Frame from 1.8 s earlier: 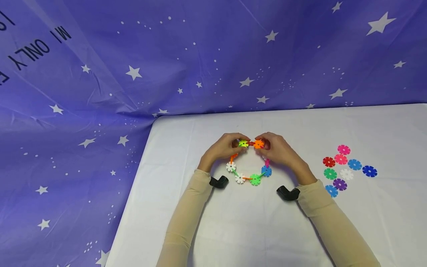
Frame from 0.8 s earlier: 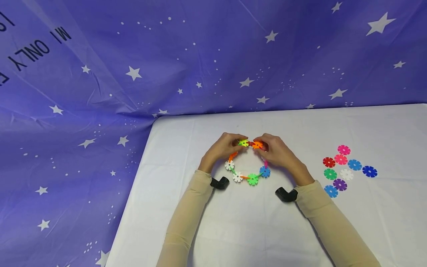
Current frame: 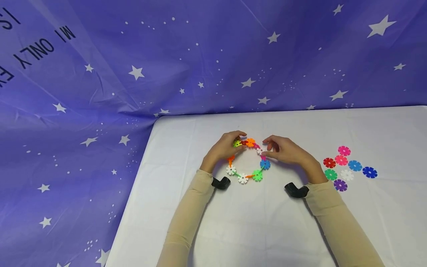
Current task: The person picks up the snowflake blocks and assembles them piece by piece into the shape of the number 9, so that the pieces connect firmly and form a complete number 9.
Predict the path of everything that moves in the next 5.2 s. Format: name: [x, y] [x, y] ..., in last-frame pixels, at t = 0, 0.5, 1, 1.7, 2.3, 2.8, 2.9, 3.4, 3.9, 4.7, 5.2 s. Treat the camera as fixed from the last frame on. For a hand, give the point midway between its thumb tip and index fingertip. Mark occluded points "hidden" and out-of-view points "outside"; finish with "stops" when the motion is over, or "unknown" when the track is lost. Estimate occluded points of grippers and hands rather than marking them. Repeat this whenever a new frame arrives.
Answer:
multicolored snowflake block ring: [248, 161] [251, 166] [253, 166] [259, 166] [260, 168] [260, 168] [261, 167] [267, 167] [269, 167] stops
red snowflake block: [330, 163] [330, 163] [330, 163] [330, 163] [331, 162] [322, 150] [317, 148] [294, 152] [290, 154] [289, 153] [289, 150]
left hand: [246, 142] [247, 151] [259, 151] [267, 151] [268, 153] [276, 158] [276, 156] [280, 155] stops
right hand: [262, 150] [262, 155] [278, 146] [326, 158] [329, 163] [322, 150] [316, 149] [295, 154] [291, 154] [288, 156] [290, 152]

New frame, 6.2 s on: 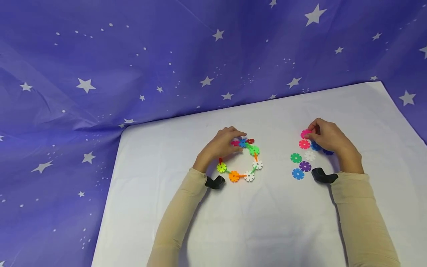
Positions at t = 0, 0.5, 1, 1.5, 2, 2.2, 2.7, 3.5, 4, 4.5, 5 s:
magenta snowflake block: [306, 134] [273, 139] [263, 140] [263, 142] [261, 141] [261, 140] [260, 142] stops
coral pink snowflake block: [304, 144] [304, 144] [304, 144] [304, 144] [304, 144] [304, 144] [304, 144] [304, 144] [304, 143] [305, 137] [278, 139]
left hand: [244, 143] [250, 145] [250, 145] [250, 145] [250, 145] [251, 145] [251, 146] [250, 147] [250, 146] [251, 146] [259, 147]
right hand: [307, 133] [275, 136] [264, 137] [263, 139] [260, 141] [261, 140] [261, 141] [294, 139] [304, 144] [304, 138] [279, 138]

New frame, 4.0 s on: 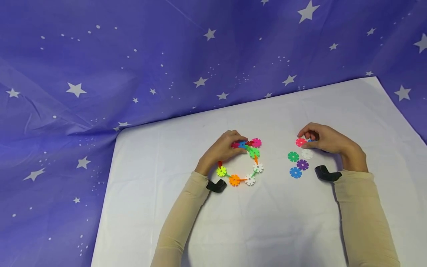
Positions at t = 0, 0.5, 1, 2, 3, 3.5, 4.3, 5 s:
coral pink snowflake block: [301, 142] [301, 135] [274, 139] [265, 142] stops
left hand: [247, 147] [247, 146] [256, 147] [252, 145] [252, 145] [245, 147] stops
right hand: [301, 142] [301, 137] [275, 137] [266, 144] [263, 143] [262, 143] [263, 142] [311, 144]

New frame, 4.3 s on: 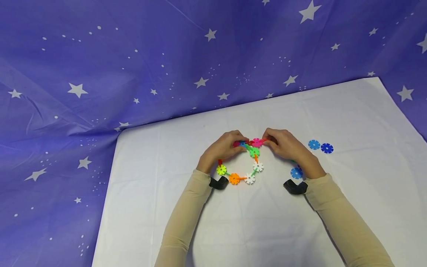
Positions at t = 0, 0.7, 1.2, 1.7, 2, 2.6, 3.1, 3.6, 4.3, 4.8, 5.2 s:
magenta snowflake block: [258, 142] [257, 142] [257, 143] [257, 142] [258, 142] hidden hidden hidden hidden [249, 138] [250, 139]
light blue snowflake block: [314, 145] [314, 145] [314, 144] [285, 137] [278, 141] [275, 143] [273, 143] [273, 143] [272, 141] [264, 140] [264, 140]
left hand: [248, 146] [248, 146] [247, 146] [253, 142] [260, 140] [264, 143] [263, 142] [263, 143] [263, 141] [256, 140] [252, 140]
right hand: [263, 143] [313, 145] [314, 146] [286, 137] [276, 141] [273, 142] [273, 141] [273, 141] [271, 139] [288, 155] [288, 156]

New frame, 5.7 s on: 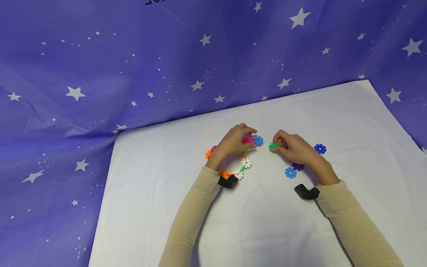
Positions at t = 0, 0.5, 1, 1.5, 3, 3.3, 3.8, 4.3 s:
green snowflake block: [274, 147] [266, 144] [264, 144] [264, 144] [265, 144] [264, 146] [261, 144] [260, 144]
left hand: [255, 141] [258, 141] [258, 142] [259, 142] [253, 140] [240, 142] [233, 144] [232, 143]
right hand: [273, 147] [267, 145] [265, 145] [265, 146] [264, 145] [280, 149] [298, 155] [300, 157]

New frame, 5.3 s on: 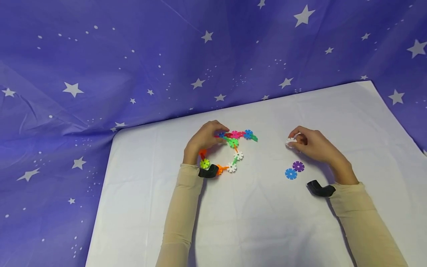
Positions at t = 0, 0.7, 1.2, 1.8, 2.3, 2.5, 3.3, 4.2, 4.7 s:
white snowflake block: [291, 142] [264, 145] stops
dark blue snowflake block: [321, 149] [321, 149] [321, 149] [321, 149] [321, 149] [321, 149] [321, 149] [272, 149] [268, 148]
left hand: [227, 137] [255, 138] [254, 140] [255, 140] [256, 139] [256, 138] [256, 142] [261, 148] [260, 146]
right hand: [289, 143] [265, 144] [263, 143] [262, 144] [264, 142] [290, 135] [322, 150] [273, 149] [269, 148]

